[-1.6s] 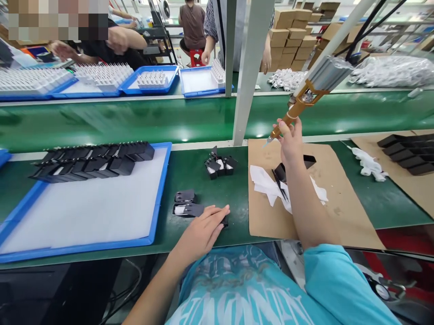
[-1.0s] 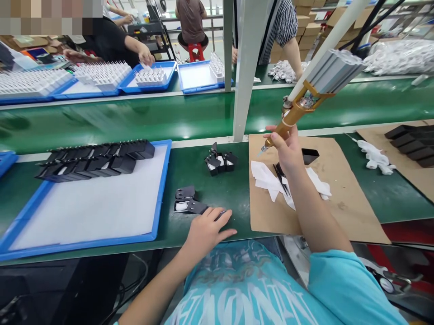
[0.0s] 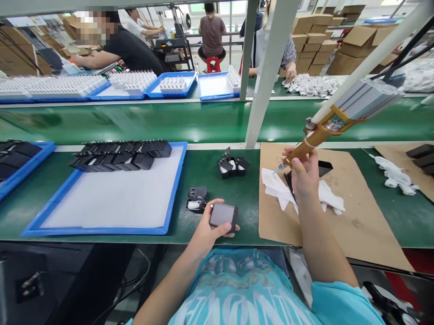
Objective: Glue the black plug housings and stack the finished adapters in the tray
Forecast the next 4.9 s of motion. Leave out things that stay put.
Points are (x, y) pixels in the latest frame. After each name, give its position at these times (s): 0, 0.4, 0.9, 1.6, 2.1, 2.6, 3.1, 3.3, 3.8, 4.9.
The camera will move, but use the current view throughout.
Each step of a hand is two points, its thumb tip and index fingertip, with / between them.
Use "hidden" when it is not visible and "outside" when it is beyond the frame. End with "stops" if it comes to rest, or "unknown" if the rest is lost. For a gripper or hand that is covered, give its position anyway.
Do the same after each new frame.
gold and silver glue dispenser: (334, 122) (334, 123) (331, 126) (334, 124) (334, 125) (330, 125) (327, 126) (334, 125) (338, 119) (324, 104)
black plug adapter: (223, 217) (219, 223) (165, 184) (146, 161) stops
black plug adapter: (196, 206) (196, 206) (196, 206) (196, 206) (196, 206) (208, 218) (211, 217) (208, 218) (212, 219) (224, 223)
left hand: (230, 220)/(222, 202) (204, 201)/(224, 205) (171, 187)/(157, 172) (160, 171)/(163, 176) (199, 212)/(188, 190) (216, 225)/(208, 207) (219, 220)/(221, 207) (216, 227)/(209, 194) (226, 224)/(215, 196) (232, 239)/(221, 198)
right hand: (292, 158)/(301, 145) (291, 159)/(301, 146) (290, 161)/(302, 146) (290, 161)/(301, 146) (288, 162)/(302, 145) (287, 161)/(298, 145) (284, 162)/(294, 146) (286, 162)/(299, 146) (289, 162)/(312, 143) (234, 216)/(231, 215)

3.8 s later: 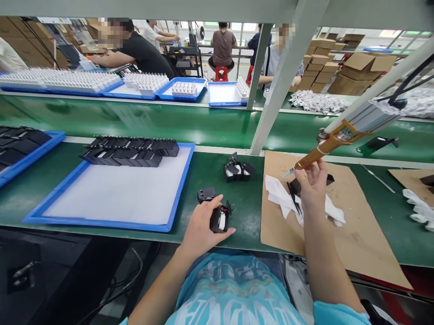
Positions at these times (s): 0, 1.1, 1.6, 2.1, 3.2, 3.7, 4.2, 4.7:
gold and silver glue dispenser: (344, 135) (334, 119) (334, 119) (334, 119) (325, 160) (326, 160) (316, 158) (320, 159)
black plug adapter: (220, 218) (231, 224) (228, 215) (222, 217) (226, 212) (227, 213) (231, 213) (222, 212)
left hand: (231, 226)/(223, 197) (234, 242)/(227, 200) (231, 220)/(225, 203) (225, 222)/(221, 210) (230, 217)/(225, 204) (231, 218)/(226, 205) (238, 216)/(233, 204) (228, 216)/(224, 205)
right hand: (295, 171)/(317, 155) (239, 219)/(236, 218) (229, 208)/(229, 214) unknown

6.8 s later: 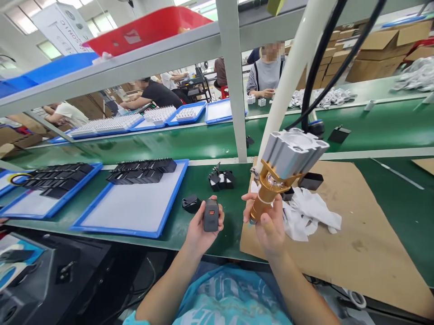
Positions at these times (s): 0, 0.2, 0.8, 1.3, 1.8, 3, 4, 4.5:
gold and silver glue dispenser: (275, 179) (276, 177) (275, 170) (273, 170) (277, 171) (294, 143) (280, 110) (280, 110)
black plug adapter: (212, 216) (210, 211) (157, 171) (162, 176) stops
black plug adapter: (249, 142) (249, 142) (249, 142) (211, 139) (163, 157) (194, 225) (211, 219) (209, 223)
left hand: (207, 200)/(215, 199) (202, 200)/(208, 192) (164, 173)/(159, 163) (218, 148)/(221, 136) (188, 167)/(189, 160) (201, 229)/(203, 213) (206, 218)/(209, 203) (213, 227)/(212, 211)
right hand: (262, 212)/(264, 193) (265, 213)/(265, 193) (258, 202)/(253, 190) (259, 203)/(253, 192) (258, 199)/(256, 188) (252, 182)/(270, 166) (213, 208)/(219, 212) (246, 190)/(248, 184)

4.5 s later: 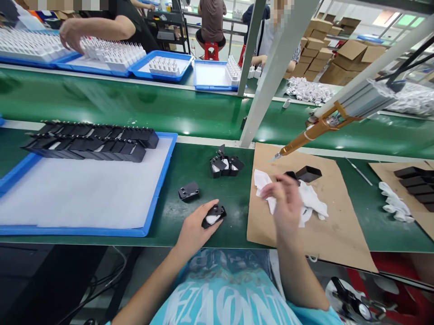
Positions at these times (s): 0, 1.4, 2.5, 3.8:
gold and silver glue dispenser: (332, 118) (336, 167) (332, 174) (338, 103)
black plug adapter: (322, 113) (322, 113) (322, 113) (163, 112)
left hand: (218, 219)/(218, 202) (216, 217)/(215, 203) (223, 214)/(220, 201) (212, 227)/(216, 208)
right hand: (273, 185)/(272, 178) (283, 196)/(260, 173) (277, 210)/(255, 176) (167, 121)/(158, 107)

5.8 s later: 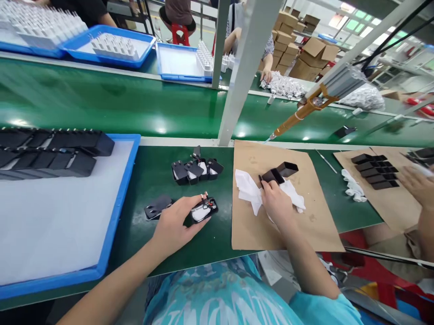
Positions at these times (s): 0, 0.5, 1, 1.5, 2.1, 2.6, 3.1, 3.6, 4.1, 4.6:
black plug adapter: (203, 210) (203, 209) (200, 209) (200, 209) (199, 210) (182, 231) (185, 229) (182, 231) (180, 233) (160, 238)
black tweezers: (262, 183) (274, 190) (238, 225) (236, 226) (243, 217) (254, 196) (249, 198) (249, 196) (251, 195) (254, 194)
left hand: (206, 214)/(205, 197) (201, 212)/(204, 198) (193, 208)/(200, 197) (192, 208)/(201, 198) (203, 218)/(201, 198) (189, 238)/(191, 217) (184, 232)/(196, 216) (191, 233)/(200, 223) (172, 217)/(181, 211) (141, 222)/(163, 212)
right hand: (264, 189)/(261, 184) (270, 193)/(271, 187) (234, 229)/(241, 225) (232, 230)/(238, 226) (244, 221)/(249, 217) (255, 197)/(258, 192) (248, 199)/(250, 193) (248, 197)/(250, 192) (250, 196)/(251, 192) (256, 191)/(250, 187)

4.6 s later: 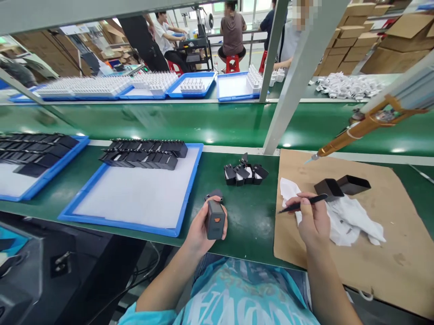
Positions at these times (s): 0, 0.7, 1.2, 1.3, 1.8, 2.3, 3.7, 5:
gold and silver glue dispenser: (381, 115) (381, 115) (381, 115) (383, 107) (362, 122) (347, 159) (391, 85) (391, 85)
black plug adapter: (216, 219) (175, 155) (179, 162) stops
black plug adapter: (214, 197) (214, 197) (213, 211) (213, 212) (213, 213) (220, 213) (251, 194) (232, 199)
left hand: (208, 202)/(219, 201) (187, 162)/(182, 150) (206, 213)/(219, 206) (205, 216)/(219, 205) (215, 216)/(214, 199) (225, 217)/(217, 206) (244, 198)/(251, 183) (239, 204)/(235, 191)
right hand: (304, 200)/(298, 195) (309, 193)/(319, 177) (337, 137)/(384, 112) (334, 139)/(373, 111) (316, 155)/(338, 135) (280, 174)/(281, 162) (254, 196)/(251, 187) (261, 182)/(250, 163)

